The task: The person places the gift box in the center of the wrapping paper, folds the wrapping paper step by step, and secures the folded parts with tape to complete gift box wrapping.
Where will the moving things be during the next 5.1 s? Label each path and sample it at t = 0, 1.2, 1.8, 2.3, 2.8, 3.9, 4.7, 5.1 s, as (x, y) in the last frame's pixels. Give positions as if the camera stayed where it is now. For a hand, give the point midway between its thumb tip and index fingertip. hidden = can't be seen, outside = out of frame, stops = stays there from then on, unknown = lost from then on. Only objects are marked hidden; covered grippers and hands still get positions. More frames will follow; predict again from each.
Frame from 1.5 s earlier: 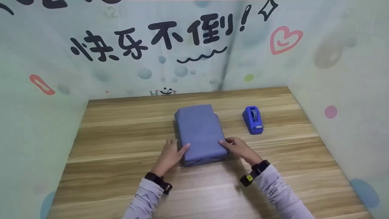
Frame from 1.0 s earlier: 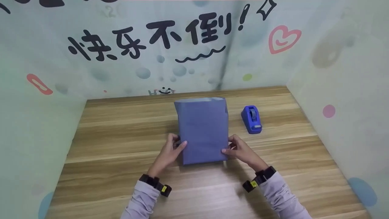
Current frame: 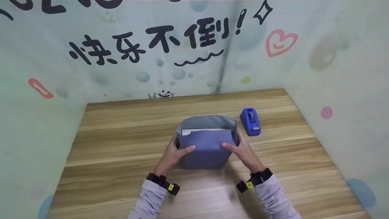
left hand: (188, 132) (182, 132) (181, 124) (181, 122) (180, 141) (181, 127) (179, 112) (205, 124)

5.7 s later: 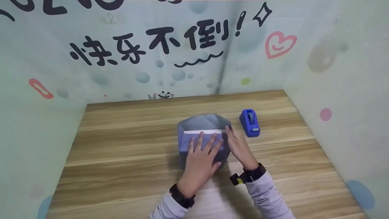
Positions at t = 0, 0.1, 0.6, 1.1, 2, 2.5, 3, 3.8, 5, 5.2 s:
right hand: (226, 119) (226, 115) (233, 120) (225, 131) (222, 127) (222, 126) (217, 124) (217, 132) stops

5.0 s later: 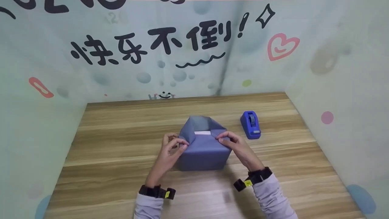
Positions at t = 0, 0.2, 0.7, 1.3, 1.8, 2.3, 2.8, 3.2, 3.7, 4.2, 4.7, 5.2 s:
left hand: (186, 141) (188, 140) (190, 135) (194, 127) (200, 109) (178, 137) (189, 139) (187, 137) (190, 135) (189, 132) (190, 131) (190, 135)

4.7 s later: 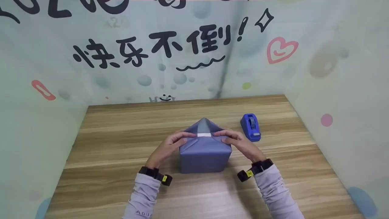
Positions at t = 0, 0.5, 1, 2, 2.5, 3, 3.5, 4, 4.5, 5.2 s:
left hand: (190, 134) (190, 138) (188, 137) (190, 145) (192, 147) stops
right hand: (217, 133) (218, 133) (220, 134) (218, 139) (215, 148) (221, 143) (254, 128) (253, 126) (262, 123) (263, 133)

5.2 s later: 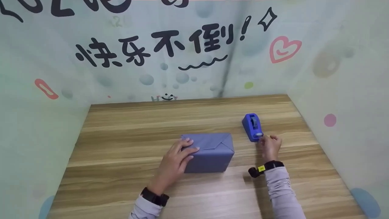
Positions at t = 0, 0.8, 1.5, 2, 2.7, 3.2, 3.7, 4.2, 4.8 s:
piece of clear tape: (260, 135) (260, 136) (235, 137) (208, 147) (206, 148) (208, 149) (208, 149) hidden hidden
left hand: (195, 148) (194, 147) (198, 148) (198, 148) (200, 147) (196, 148) (198, 148) (198, 152) (181, 151)
right hand: (265, 132) (264, 133) (239, 129) (212, 138) (210, 140) (209, 141) (210, 149) (213, 147) (230, 139)

